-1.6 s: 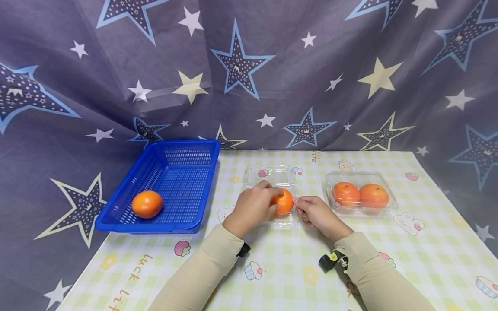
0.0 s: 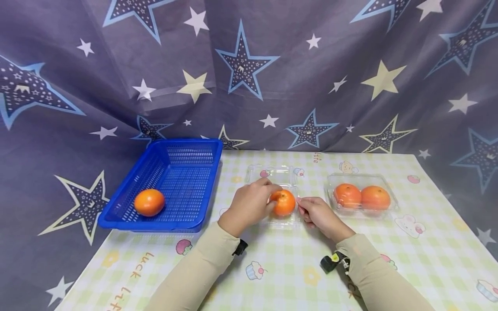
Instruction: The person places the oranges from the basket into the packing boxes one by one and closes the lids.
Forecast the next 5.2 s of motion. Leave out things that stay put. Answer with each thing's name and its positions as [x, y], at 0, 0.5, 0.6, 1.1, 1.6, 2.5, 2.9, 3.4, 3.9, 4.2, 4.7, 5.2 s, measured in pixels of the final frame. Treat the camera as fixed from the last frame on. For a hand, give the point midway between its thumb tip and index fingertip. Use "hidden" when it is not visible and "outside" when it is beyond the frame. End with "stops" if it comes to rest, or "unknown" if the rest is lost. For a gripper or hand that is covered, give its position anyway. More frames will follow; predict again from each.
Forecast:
left hand: [272, 196] [260, 187] [257, 186] [234, 180] [214, 178] [176, 177] [171, 176] [160, 181] [157, 198] [151, 203] [151, 202] [153, 194]

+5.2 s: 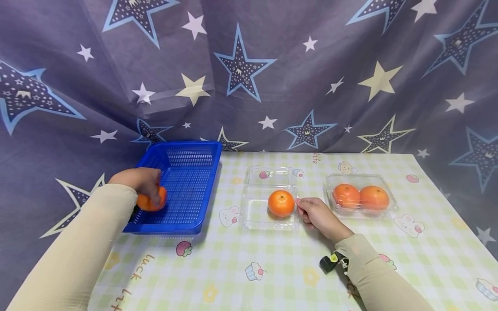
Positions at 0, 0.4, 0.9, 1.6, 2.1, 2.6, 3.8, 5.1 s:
orange: [152, 198] [153, 193] [159, 179] [170, 170] [178, 163] [187, 159] [235, 175] [259, 198]
left hand: [153, 196] [157, 190] [160, 179] [169, 170] [176, 162] [186, 158] [233, 174] [257, 197]

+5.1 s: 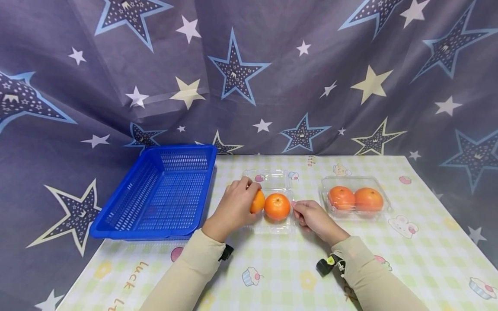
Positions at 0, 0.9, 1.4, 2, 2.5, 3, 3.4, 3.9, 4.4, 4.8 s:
left hand: [253, 200] [253, 202] [254, 203] [254, 204] [257, 195] [237, 184] [242, 188] [241, 188] [239, 185] [235, 179]
right hand: [288, 210] [288, 210] [287, 210] [288, 210] [288, 210] [289, 207] [288, 198] [290, 193] stops

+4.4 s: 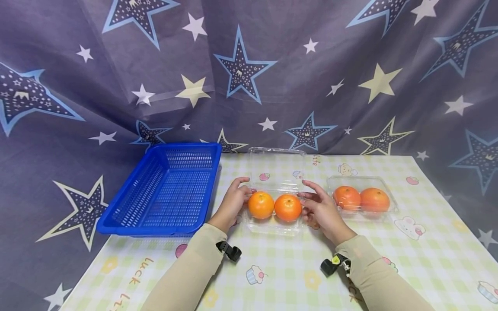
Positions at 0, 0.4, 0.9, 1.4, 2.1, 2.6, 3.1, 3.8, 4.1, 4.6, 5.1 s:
left hand: [243, 183] [239, 178] [243, 185] [245, 187] [239, 198] [238, 205] [240, 210] stops
right hand: [296, 190] [297, 192] [298, 190] [298, 189] [296, 199] [296, 206] [292, 213] stops

